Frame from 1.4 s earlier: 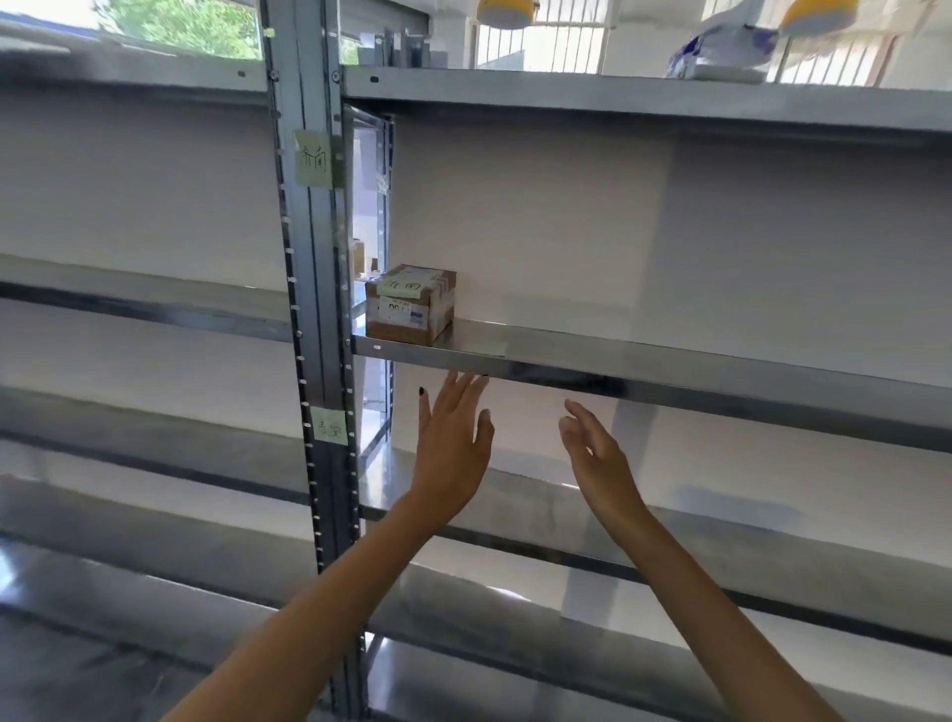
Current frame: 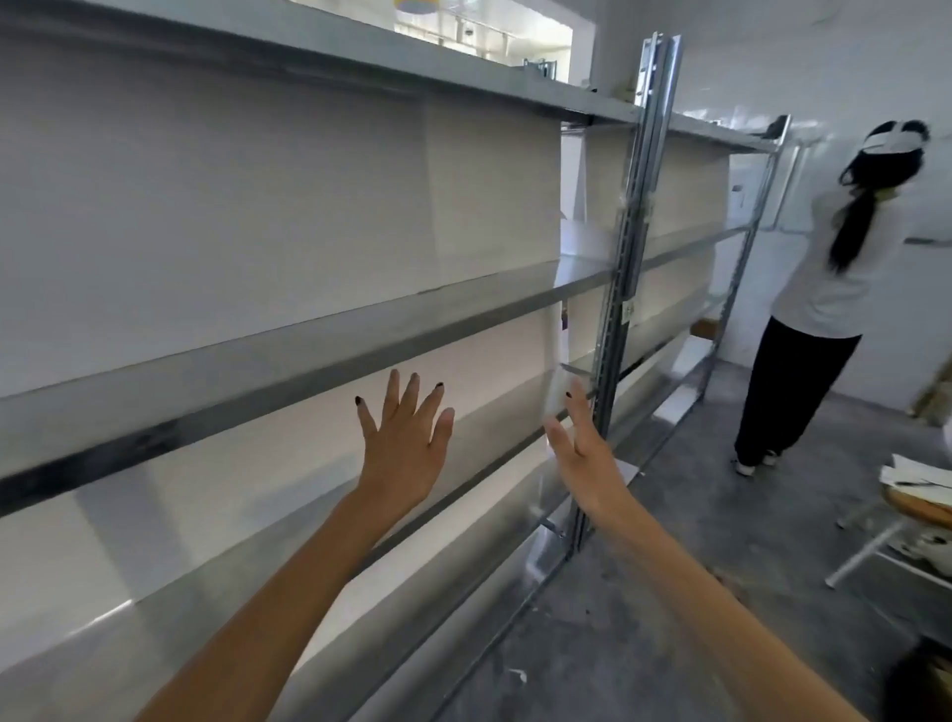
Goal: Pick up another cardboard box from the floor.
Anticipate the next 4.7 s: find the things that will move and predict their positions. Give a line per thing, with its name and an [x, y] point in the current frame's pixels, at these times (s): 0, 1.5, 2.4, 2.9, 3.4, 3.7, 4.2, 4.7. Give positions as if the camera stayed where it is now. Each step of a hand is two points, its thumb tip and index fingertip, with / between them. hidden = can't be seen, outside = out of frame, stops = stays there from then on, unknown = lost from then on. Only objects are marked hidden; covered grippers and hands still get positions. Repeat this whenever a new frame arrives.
left hand: [449, 409]/[440, 377] [802, 394]/[777, 376] [848, 388]/[832, 366] [876, 386]/[855, 364] [848, 377]/[829, 360] [825, 371]/[808, 361] [795, 418]/[781, 410] [767, 477]/[757, 470]
right hand: [546, 415]/[572, 374] [877, 420]/[898, 410] [870, 402]/[898, 395] [899, 404]/[923, 392] [870, 399]/[893, 389] [845, 398]/[864, 393] [811, 437]/[819, 443] [799, 485]/[795, 494]

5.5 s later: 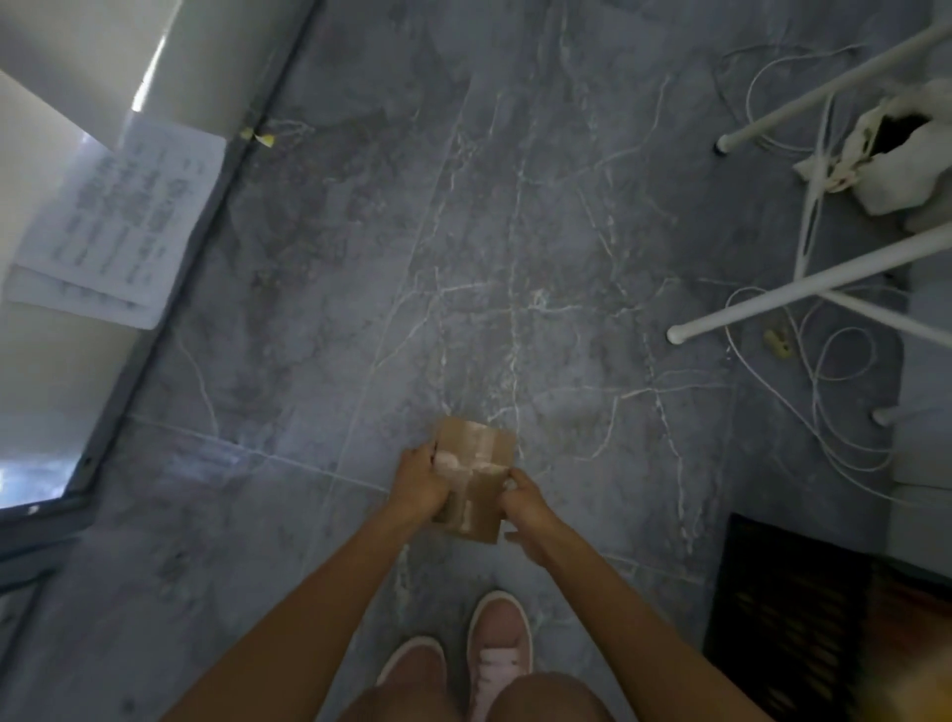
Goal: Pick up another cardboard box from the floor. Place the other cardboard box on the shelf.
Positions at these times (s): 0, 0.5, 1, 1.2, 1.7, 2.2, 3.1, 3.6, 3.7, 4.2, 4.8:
small cardboard box with green 泰安 note: [473, 478] [693, 207] hidden hidden hidden hidden hidden hidden hidden hidden hidden
right hand: [500, 493]/[496, 468] outside unknown

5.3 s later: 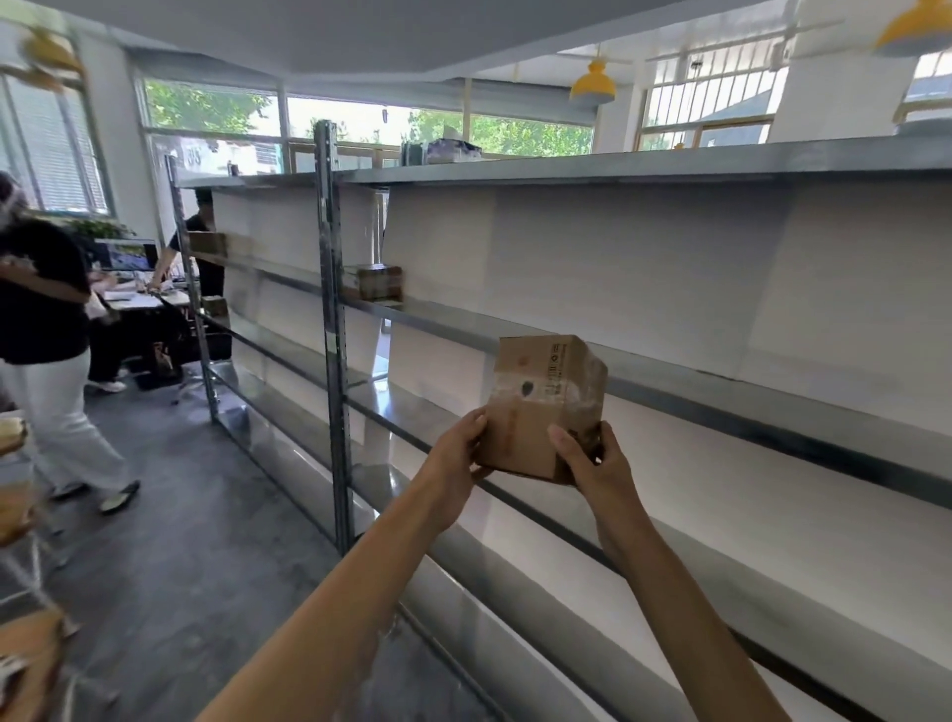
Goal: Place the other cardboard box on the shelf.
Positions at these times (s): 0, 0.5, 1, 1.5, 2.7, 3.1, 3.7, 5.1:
small cardboard box with green 泰安 note: [543, 408] [505, 379] [492, 339] [523, 337] [538, 335] [545, 328] [546, 339] [531, 324]
left hand: [486, 416]/[504, 413] [461, 389]/[477, 383] [451, 336]/[477, 352] [497, 345]/[509, 346] [526, 344]/[516, 328] [528, 335]/[534, 331] [539, 353]/[527, 334] [484, 320]/[540, 334]
right hand: [550, 426]/[574, 411] [509, 388]/[536, 382] [508, 352]/[509, 351] [547, 353]/[543, 352] [519, 362]/[550, 332] [536, 355]/[576, 330] [540, 363]/[561, 329] [524, 353]/[569, 323]

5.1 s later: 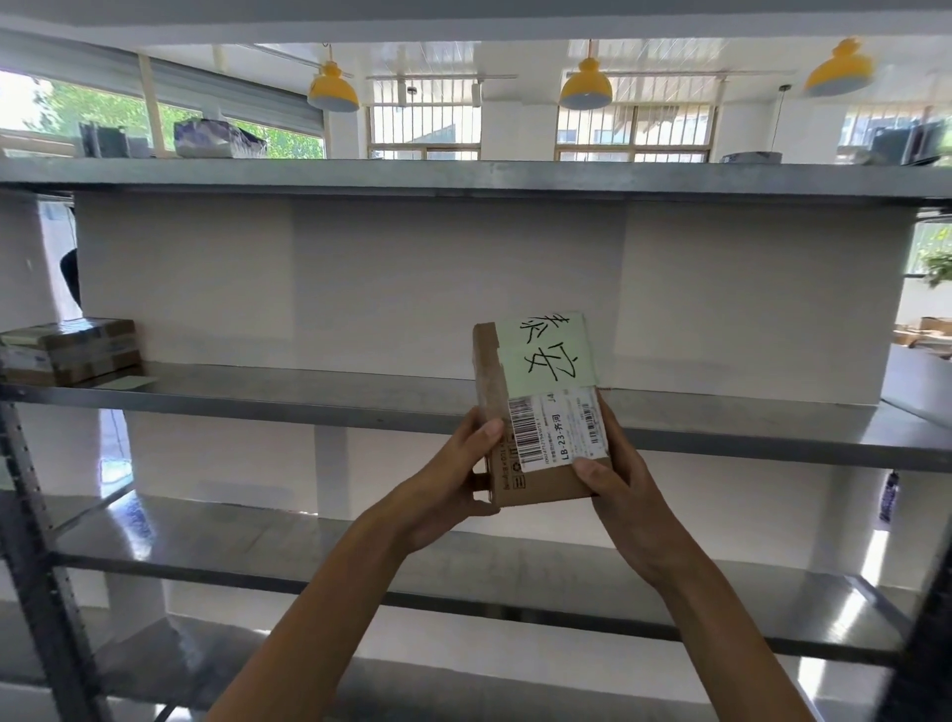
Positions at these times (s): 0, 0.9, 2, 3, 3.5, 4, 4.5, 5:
small cardboard box with green 泰安 note: [540, 408] [506, 429] [508, 426] [289, 480] [186, 504] [167, 475] [112, 484] [43, 480]
left hand: [513, 431]/[521, 411] [494, 439]/[449, 349] [483, 459]/[440, 416] [246, 507]/[217, 467] [139, 525]/[119, 501] [127, 489]/[108, 475] [77, 483]/[62, 476] outside
right hand: [564, 461]/[571, 390] [550, 472]/[543, 454] [584, 395]/[578, 384] [364, 427]/[340, 432] [268, 449]/[267, 449] [239, 434]/[232, 437] [176, 452]/[174, 455] [111, 451]/[115, 453]

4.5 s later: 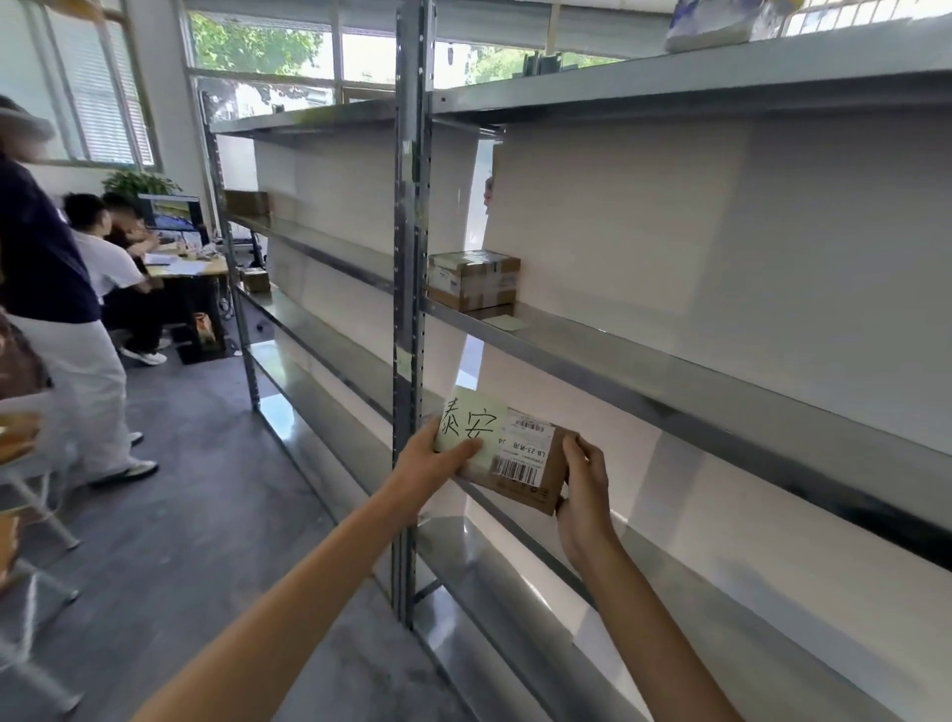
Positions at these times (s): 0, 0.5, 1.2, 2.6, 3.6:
small cardboard box with green 泰安 note: [503, 450] [447, 411] [421, 413] [465, 406] [464, 418]
left hand: [479, 439]/[467, 423] [401, 382]/[416, 395] [374, 391]/[393, 396] [440, 385]/[441, 396] [457, 406]/[452, 404]
right hand: [566, 439]/[559, 437] [501, 404]/[500, 404] [466, 407]/[466, 409] [492, 404]/[499, 412] [474, 426]/[487, 425]

